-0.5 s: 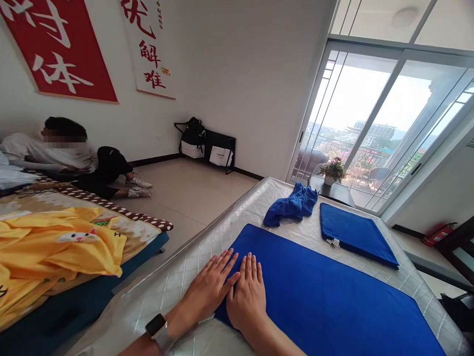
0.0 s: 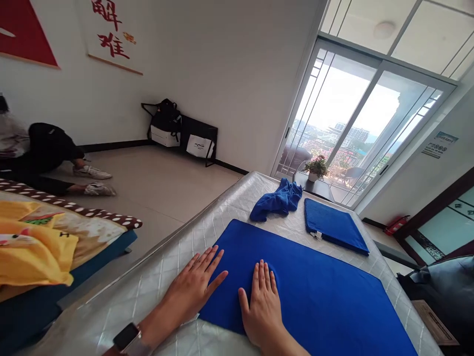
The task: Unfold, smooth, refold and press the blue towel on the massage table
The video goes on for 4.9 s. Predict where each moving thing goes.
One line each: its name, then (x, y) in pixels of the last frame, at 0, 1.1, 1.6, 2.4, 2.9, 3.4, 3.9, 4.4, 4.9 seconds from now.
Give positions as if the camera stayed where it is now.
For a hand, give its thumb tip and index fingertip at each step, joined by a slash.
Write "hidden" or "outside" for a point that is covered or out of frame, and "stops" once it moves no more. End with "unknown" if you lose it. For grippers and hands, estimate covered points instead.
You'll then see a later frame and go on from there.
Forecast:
left hand: (224, 278)/(224, 252) (209, 280)/(230, 271) unknown
right hand: (242, 286)/(256, 265) (359, 333)/(365, 311) (394, 350)/(400, 330) (328, 296)/(332, 278) (248, 257)/(259, 242) (306, 268)/(310, 255) (368, 287)/(368, 275) stops

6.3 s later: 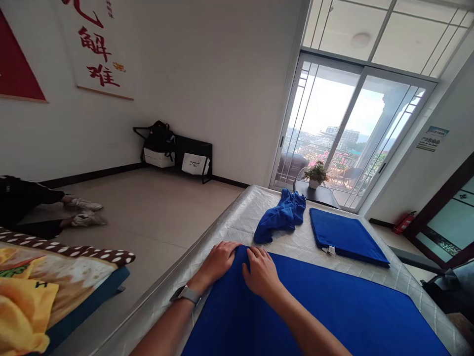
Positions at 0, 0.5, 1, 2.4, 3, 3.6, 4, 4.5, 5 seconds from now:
right hand: (245, 265)/(246, 249) (235, 263)/(239, 246) (234, 263)/(240, 246) (252, 266)/(258, 248) (274, 267)/(279, 251) (295, 270)/(298, 255) (313, 277)/(314, 260) (348, 287)/(346, 271) (368, 291)/(364, 275)

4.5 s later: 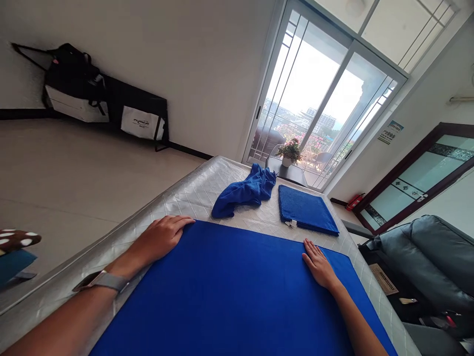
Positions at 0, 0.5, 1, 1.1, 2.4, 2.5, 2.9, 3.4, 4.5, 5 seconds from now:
left hand: (184, 228)/(195, 222) (184, 227)/(194, 221) (184, 227)/(194, 221) (184, 227)/(193, 221) (198, 237)/(202, 223) stops
right hand: (303, 255)/(304, 241) (320, 257)/(319, 244) (336, 259)/(335, 248) (336, 259)/(335, 248) (184, 292)/(202, 257) (185, 292)/(204, 257) (196, 294)/(215, 257) (246, 290)/(258, 261) (355, 296)/(353, 285) (313, 269)/(317, 255)

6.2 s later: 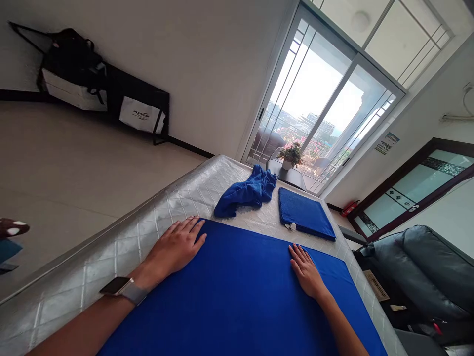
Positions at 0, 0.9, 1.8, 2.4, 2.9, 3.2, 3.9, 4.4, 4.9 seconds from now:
right hand: (291, 261)/(290, 247) (337, 268)/(335, 258) (306, 263)/(304, 249) (211, 247)/(220, 231) (215, 247)/(224, 229) unknown

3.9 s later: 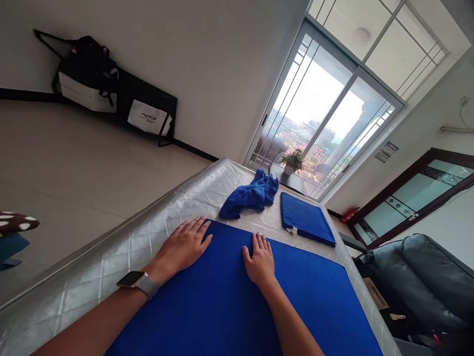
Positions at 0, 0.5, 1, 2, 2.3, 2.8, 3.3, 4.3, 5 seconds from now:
right hand: (245, 247)/(254, 233) (262, 249)/(269, 236) (284, 255)/(287, 242) (326, 263)/(325, 254) (329, 264)/(328, 255) (329, 264)/(329, 254) (186, 307)/(212, 263) (296, 296)/(305, 278) (345, 307)/(347, 293)

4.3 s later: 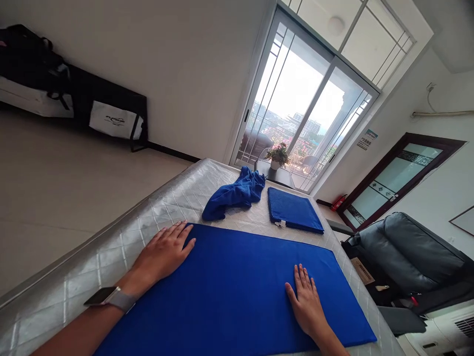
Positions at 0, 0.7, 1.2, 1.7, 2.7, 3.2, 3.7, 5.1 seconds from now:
right hand: (285, 285)/(294, 266) (334, 287)/(335, 274) (340, 287)/(346, 279) (279, 278)/(278, 256) (328, 261)/(328, 251) (330, 251)/(330, 250) unknown

